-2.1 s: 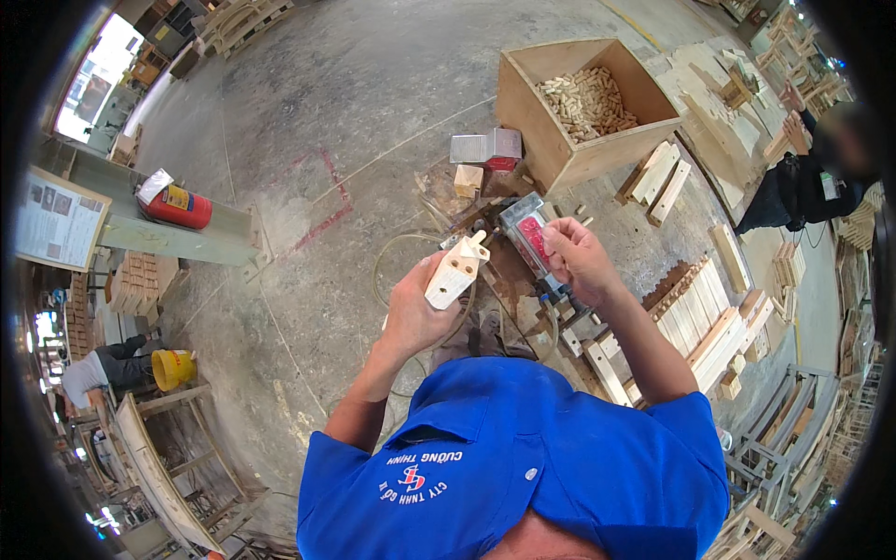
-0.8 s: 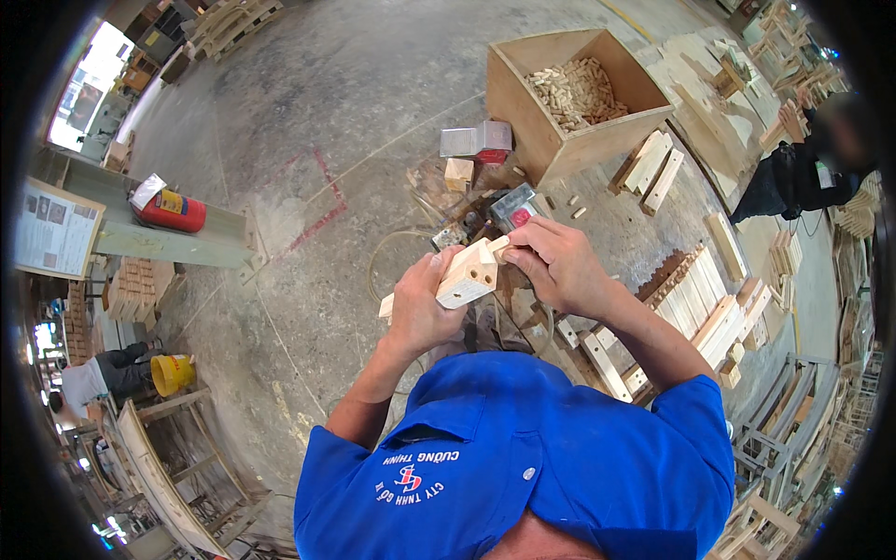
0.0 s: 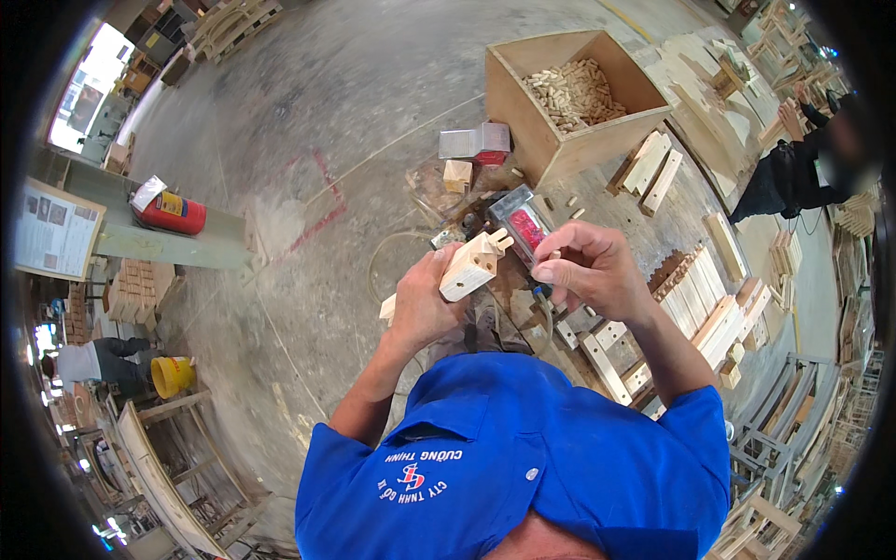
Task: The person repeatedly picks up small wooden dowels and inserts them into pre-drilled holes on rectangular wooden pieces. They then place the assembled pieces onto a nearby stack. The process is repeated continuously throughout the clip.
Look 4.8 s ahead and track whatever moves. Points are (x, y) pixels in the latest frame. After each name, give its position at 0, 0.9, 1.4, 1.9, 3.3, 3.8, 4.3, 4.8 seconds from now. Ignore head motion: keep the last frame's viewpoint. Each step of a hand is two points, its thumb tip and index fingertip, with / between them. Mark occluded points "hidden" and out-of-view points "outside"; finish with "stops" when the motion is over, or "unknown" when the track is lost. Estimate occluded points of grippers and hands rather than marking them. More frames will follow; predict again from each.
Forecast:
pair of drilled wooden rails: (463, 270) (457, 279) (450, 255) (446, 233) (454, 229) (459, 235) (474, 255) (496, 262)
small wooden dowel: (505, 242) (494, 232) (489, 226) (480, 201) (489, 200) (497, 206) (521, 230) hidden
small wooden dowel: hidden hidden hidden hidden (574, 82) (582, 99) (556, 256) (554, 266)
left hand: (464, 289)/(461, 243) (471, 293)/(468, 244) (452, 270)/(448, 231) (451, 252)/(442, 210) (456, 247)/(452, 205) (462, 255)/(457, 211) (473, 271)/(472, 225) (499, 280)/(500, 229)
right hand: (543, 269)/(538, 263) (501, 266)/(501, 260) (561, 84)/(562, 83) (559, 145)/(545, 140) (572, 74)/(561, 66) (588, 93)/(583, 83) (562, 256)/(559, 253) (561, 270)/(559, 262)

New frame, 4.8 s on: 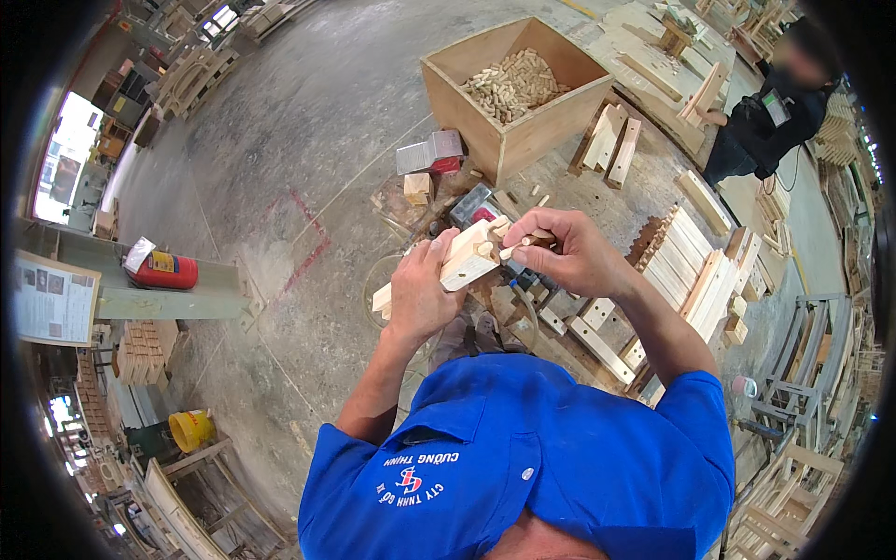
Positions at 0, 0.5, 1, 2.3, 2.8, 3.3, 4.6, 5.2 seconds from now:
pair of drilled wooden rails: (459, 262) (457, 269) (459, 270) (408, 234) (398, 229) (394, 226) (396, 232) (384, 233)
small wooden dowel: (508, 253) (507, 259) (505, 257) (332, 217) (311, 217) (311, 219) (318, 232) (299, 236)
small wooden dowel: hidden hidden hidden (478, 267) (475, 256) (464, 247) stops
left hand: (466, 279)/(456, 230) (464, 284)/(463, 235) (461, 285)/(462, 236) (376, 205)/(385, 198) (366, 201)/(368, 192) (360, 199)/(363, 192) (364, 209)/(370, 205) (349, 210)/(350, 202)
right hand: (515, 256)/(512, 249) (521, 264)/(520, 255) (519, 266)/(519, 256) (488, 281)/(486, 266) (481, 264)/(487, 254) (472, 255)/(476, 250) (470, 262)/(473, 248) (461, 262)/(468, 256)

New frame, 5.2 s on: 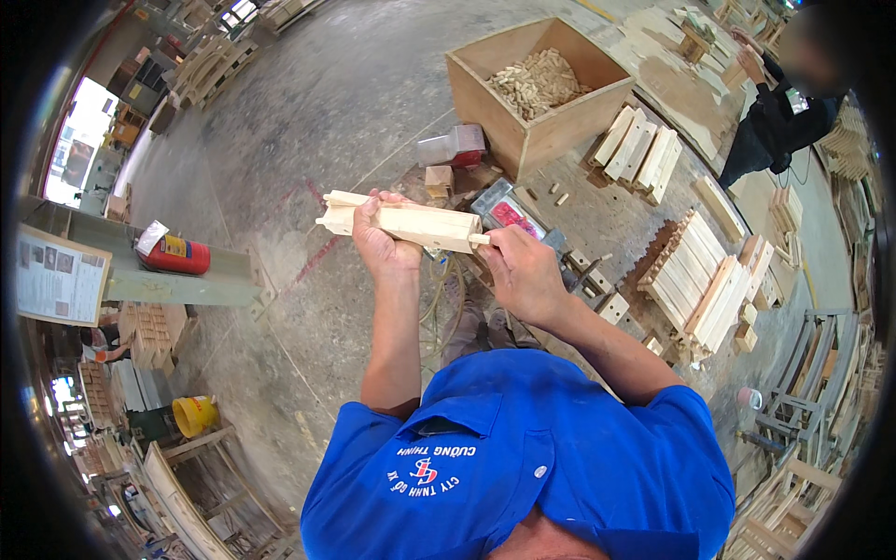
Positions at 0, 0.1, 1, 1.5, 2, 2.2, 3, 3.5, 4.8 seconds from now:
pair of drilled wooden rails: (405, 223) (404, 222) (405, 223) (405, 229) (415, 235) (416, 237) (403, 231) (401, 228) (371, 234)
small wooden dowel: (479, 239) (479, 240) (471, 232) (432, 240) (434, 252) (437, 255) (450, 255) (445, 249) (391, 250)
small wooden dowel: hidden hidden hidden hidden (484, 253) (467, 242) (467, 231) (460, 236) (409, 231)
left hand: (371, 198)/(372, 190) (372, 199)/(372, 190) (373, 201)/(380, 197) (364, 213)/(374, 208) (378, 212)/(388, 204) (381, 212)/(391, 205) (372, 209)/(380, 199) (373, 206)/(381, 197) (332, 215)/(343, 198)
right hand: (483, 253)/(490, 247) (478, 255)/(485, 244) (473, 243)/(482, 231) (508, 298)/(501, 296) (497, 262)/(491, 251) (482, 249)/(475, 235) (469, 243)/(477, 234) (501, 146)/(504, 137) (456, 200)/(447, 188)

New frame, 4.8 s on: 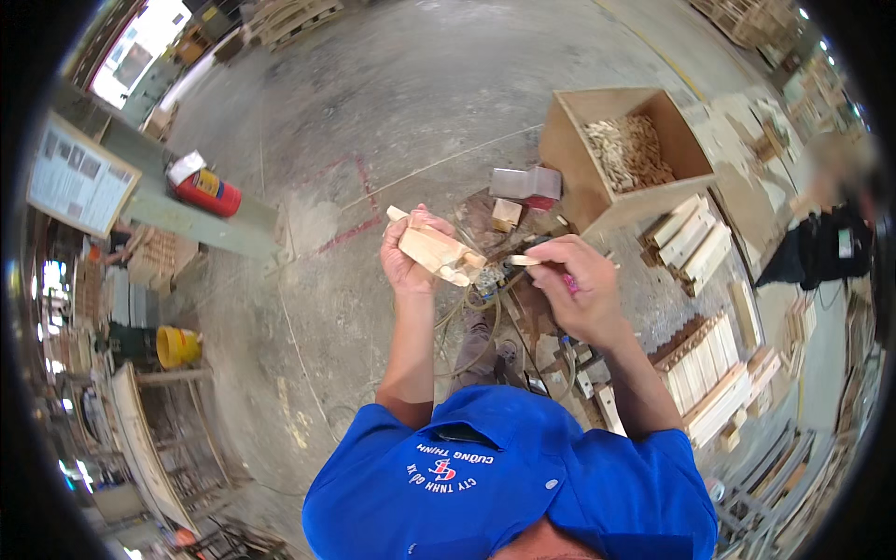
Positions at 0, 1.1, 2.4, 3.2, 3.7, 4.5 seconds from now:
pair of drilled wooden rails: (435, 251) (463, 232) (457, 246) (456, 240) (642, 298) (616, 406)
small wooden dowel: (451, 273) (524, 253) (494, 272) (520, 288) hidden hidden
small wooden dowel: (475, 260) (539, 242) (514, 261) (535, 274) hidden hidden
small wooden dowel: (522, 260) (537, 261) (530, 272) (538, 280) hidden hidden
left hand: (402, 218)/(418, 203) (428, 210)/(436, 199) (421, 218)/(434, 202) (431, 209)/(434, 190) (670, 315)/(669, 308) (602, 361)/(603, 352)
right hand: (545, 262)/(542, 248) (547, 270)/(545, 255) (528, 281)/(536, 271) (566, 302)/(579, 280) (638, 366)/(673, 329) (618, 437)/(629, 418)

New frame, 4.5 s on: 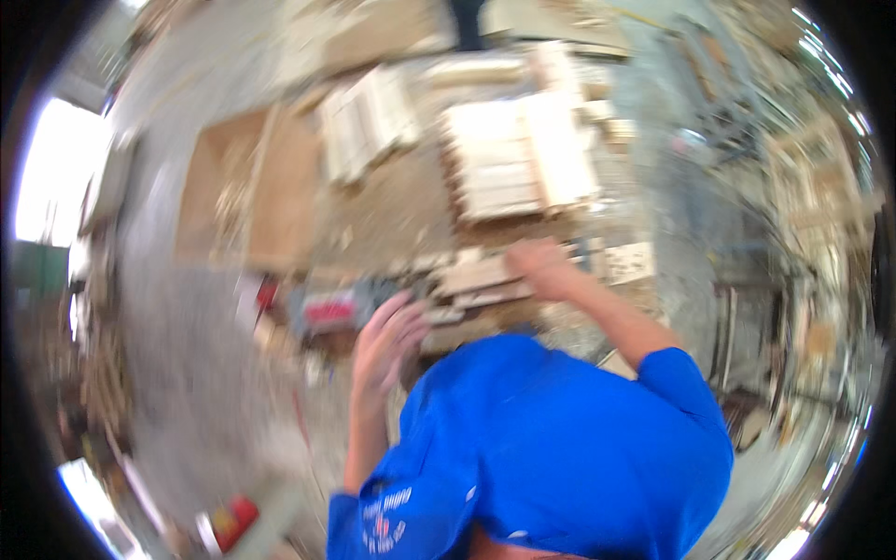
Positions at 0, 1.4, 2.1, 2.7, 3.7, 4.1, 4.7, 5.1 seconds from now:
pair of drilled wooden rails: (493, 273) (499, 272) (500, 271) (502, 276) (505, 272) (507, 274) (506, 269) (495, 236)
left hand: (398, 314)/(405, 295) (271, 367)/(265, 362) (286, 361)/(281, 359) (294, 345)/(291, 348) (292, 346)/(295, 351) (295, 347)/(294, 352) (303, 339)/(300, 346) (302, 338)/(298, 346)
right hand: (532, 279)/(514, 261) (479, 303)/(490, 248) (498, 300)/(496, 253) (492, 304)/(495, 254) (495, 302)/(501, 255) (499, 303)/(502, 257) (507, 290)/(504, 250) (498, 249)/(505, 228)

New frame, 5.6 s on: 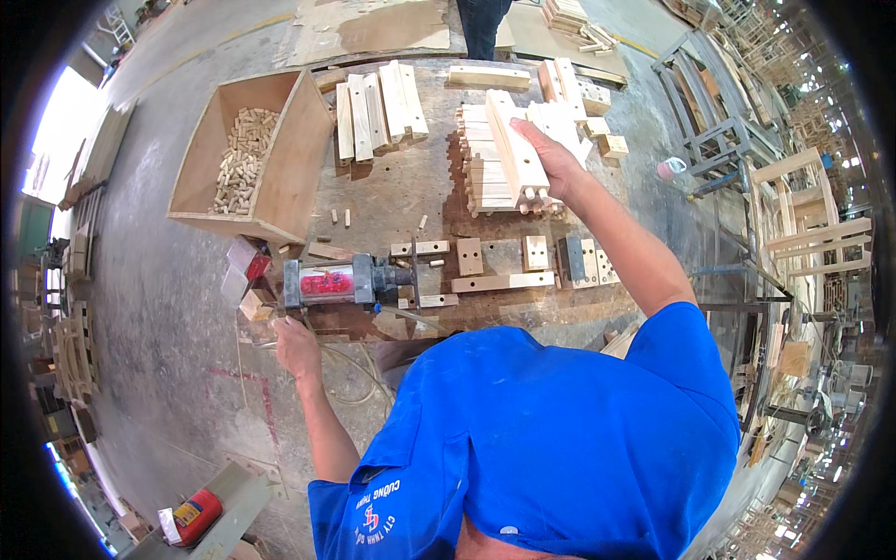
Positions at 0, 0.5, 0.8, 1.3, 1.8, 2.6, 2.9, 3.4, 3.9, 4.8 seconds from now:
pair of drilled wooden rails: (518, 147) (543, 143) (533, 149) (532, 157) (531, 149) stops
right hand: (512, 119)/(494, 132) (519, 136)/(549, 133) (516, 145)/(544, 135) (514, 149)/(539, 133) (533, 201)/(538, 151) (437, 146)/(447, 123) (400, 113)/(423, 99) (381, 122)/(399, 123) (380, 116)/(410, 99) (403, 116)/(422, 99)

